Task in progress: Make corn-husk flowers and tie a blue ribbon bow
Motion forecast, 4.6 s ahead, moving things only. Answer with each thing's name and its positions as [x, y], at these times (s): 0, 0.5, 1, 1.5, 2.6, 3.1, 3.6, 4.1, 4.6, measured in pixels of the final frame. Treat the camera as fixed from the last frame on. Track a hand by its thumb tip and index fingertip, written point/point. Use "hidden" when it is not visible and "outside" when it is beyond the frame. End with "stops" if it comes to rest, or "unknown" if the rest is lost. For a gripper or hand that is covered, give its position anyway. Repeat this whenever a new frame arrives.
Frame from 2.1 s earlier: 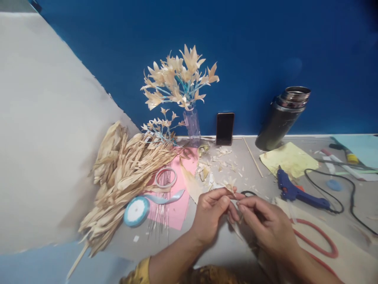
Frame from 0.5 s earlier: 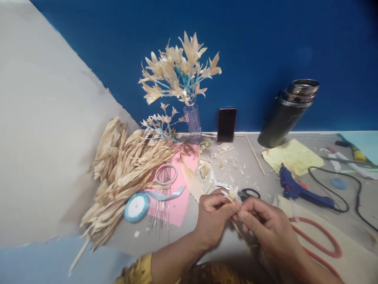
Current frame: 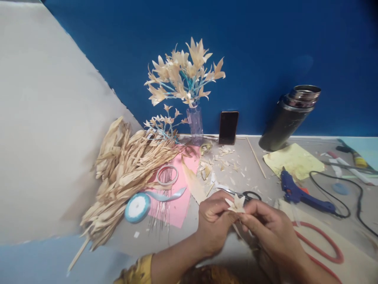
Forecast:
corn-husk flower on a wire stem: [236, 205] [234, 210] [229, 198] [234, 215] [223, 200] [231, 200] [223, 205] [217, 194] [235, 173]
left hand: [242, 211]/[245, 218] [236, 209]/[245, 214] [232, 201]/[233, 216] [239, 217]/[236, 188] [236, 201]/[237, 209] [238, 203]/[235, 214] [232, 203]/[235, 210] [230, 200]/[233, 210] [221, 194]/[225, 186]
right hand: [240, 211]/[246, 228] [241, 212]/[240, 218] [240, 211]/[236, 217] [245, 204]/[238, 209] [242, 206]/[236, 211] [240, 208]/[236, 216] [239, 205]/[233, 208] [237, 206]/[232, 210] [237, 201]/[233, 207]

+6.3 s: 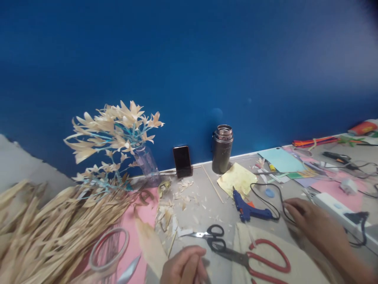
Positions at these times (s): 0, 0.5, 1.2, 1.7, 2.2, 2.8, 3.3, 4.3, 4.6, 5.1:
long pale corn-husk piece: [151, 246] [151, 246] [151, 246] [151, 246] [151, 246] [151, 246] [151, 246] [143, 269] [135, 255] [135, 237]
small brown husk scrap: [166, 218] [166, 218] [166, 218] [166, 218] [159, 222] [147, 228] [178, 267] stops

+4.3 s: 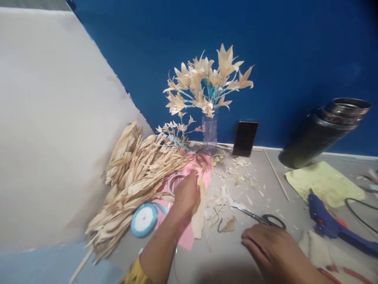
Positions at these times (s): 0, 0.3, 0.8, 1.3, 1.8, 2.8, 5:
long pale corn-husk piece: [200, 209] [196, 197] [198, 188] stops
narrow tan husk scrap: hidden hidden hidden [216, 222] [216, 222] [214, 220] [247, 237]
left hand: [195, 187]/[198, 175] [190, 177]/[192, 172] [241, 183]/[236, 182] [230, 172]/[231, 176] [211, 188]/[212, 196] [215, 218]/[211, 218] [249, 246]/[243, 247]
right hand: [244, 237]/[248, 249] [244, 237]/[248, 247] [244, 237]/[247, 246] [244, 238]/[247, 248] [244, 238]/[247, 247] [283, 238]/[283, 249] unknown

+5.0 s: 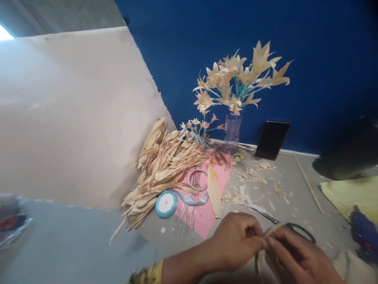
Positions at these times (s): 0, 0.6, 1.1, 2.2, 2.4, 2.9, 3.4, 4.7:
greenish corn-husk piece: [239, 159] [239, 159] [239, 159] [242, 175] [263, 204] [284, 232] [276, 234] [352, 195]
left hand: [267, 246]/[261, 246] [260, 228]/[254, 243] [233, 166]/[232, 169] [238, 169]/[244, 166] [255, 199]/[267, 199] [276, 215]/[270, 219] [277, 232]/[271, 233] [176, 174]/[172, 171]

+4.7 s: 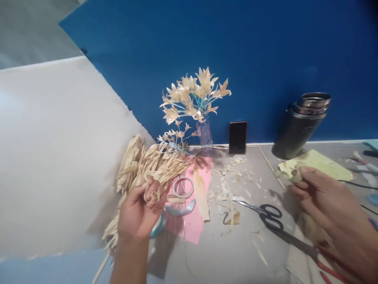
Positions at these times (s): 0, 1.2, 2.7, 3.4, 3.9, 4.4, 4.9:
greenish corn-husk piece: [291, 169] [218, 165] stops
thin corn-husk strip: [152, 192] [225, 241] [254, 210] [239, 211] [237, 208] [243, 209] [242, 208]
left hand: [153, 187]/[149, 185] [246, 221]/[245, 233] [261, 221]/[261, 234] [236, 197]/[230, 214] [234, 203]/[234, 208] [240, 211]/[243, 219] [242, 207]/[242, 209]
right hand: [293, 168]/[300, 177] [247, 204]/[258, 228] [252, 194]/[247, 204] [245, 217]/[252, 231] [247, 207]/[249, 212] [247, 211]/[244, 215] [246, 210]/[244, 219]

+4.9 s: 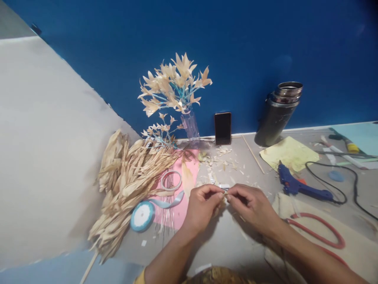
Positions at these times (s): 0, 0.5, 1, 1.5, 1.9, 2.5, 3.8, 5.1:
thin corn-husk strip: [225, 195] [226, 196] [227, 197] [227, 198] [226, 198] [222, 197] [223, 197] [226, 208]
left hand: [224, 194]/[225, 195] [223, 195]/[226, 197] [226, 197]/[224, 204] [224, 198]/[232, 197] [221, 191]/[225, 195] [218, 187]/[220, 193] [230, 200]/[227, 197] [228, 202]/[233, 205]
right hand: [228, 196]/[227, 205] [230, 196]/[229, 203] [230, 200]/[231, 205] [226, 197]/[230, 205] [226, 196]/[230, 203] [224, 202]/[225, 210] [225, 197]/[229, 196] [232, 187]/[235, 195]

